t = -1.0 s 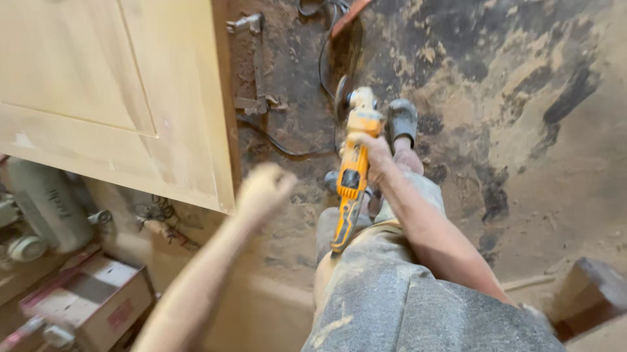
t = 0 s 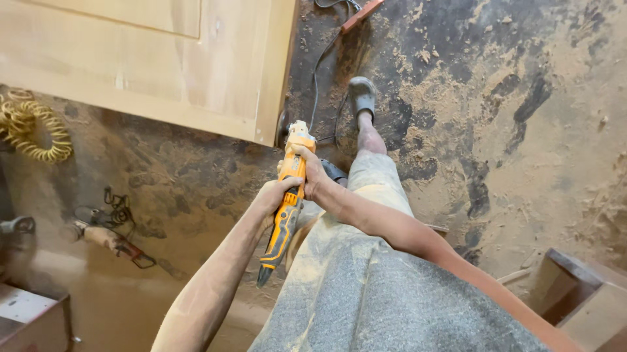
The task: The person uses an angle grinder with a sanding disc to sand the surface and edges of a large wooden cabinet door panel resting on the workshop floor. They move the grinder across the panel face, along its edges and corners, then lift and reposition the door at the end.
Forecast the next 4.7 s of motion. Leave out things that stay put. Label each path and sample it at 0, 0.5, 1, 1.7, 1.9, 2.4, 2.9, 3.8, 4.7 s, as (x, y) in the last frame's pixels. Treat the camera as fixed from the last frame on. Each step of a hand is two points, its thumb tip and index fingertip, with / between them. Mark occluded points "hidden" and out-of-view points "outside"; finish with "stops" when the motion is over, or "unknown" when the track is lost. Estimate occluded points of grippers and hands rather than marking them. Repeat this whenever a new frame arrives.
orange angle grinder with sanding disc: (289, 191) (298, 128) (308, 75) (311, 16) (301, 89) (301, 82) (310, 37) (301, 202) (337, 184)
left hand: (300, 179)/(300, 189) (310, 108)/(310, 121) (324, 40)/(324, 58) outside/(331, 4) (317, 53)/(321, 70) (319, 44)/(321, 63) (322, 6)/(326, 27) (305, 194)/(312, 204) (341, 235)/(341, 221)
right hand: (294, 143)/(284, 152) (305, 81)/(293, 94) (316, 25)/(305, 40) outside (308, 40)/(298, 52) (311, 33)/(301, 44) outside/(306, 2) (306, 157)/(299, 164) (359, 126)/(348, 132)

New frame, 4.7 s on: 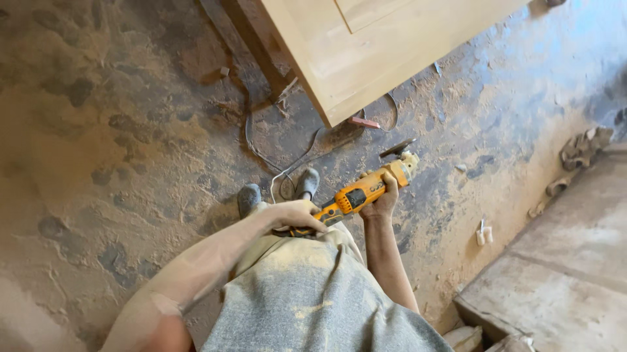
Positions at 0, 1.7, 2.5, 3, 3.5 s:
orange angle grinder with sanding disc: (362, 192) (156, 238) (184, 233) (175, 232) (175, 232)
left hand: (324, 231)/(319, 224) (187, 223)/(189, 226) (200, 220)/(205, 227) (231, 197)/(222, 203) (293, 124)/(291, 126)
right hand: (387, 173)/(372, 171) (345, 72)/(358, 38) unknown

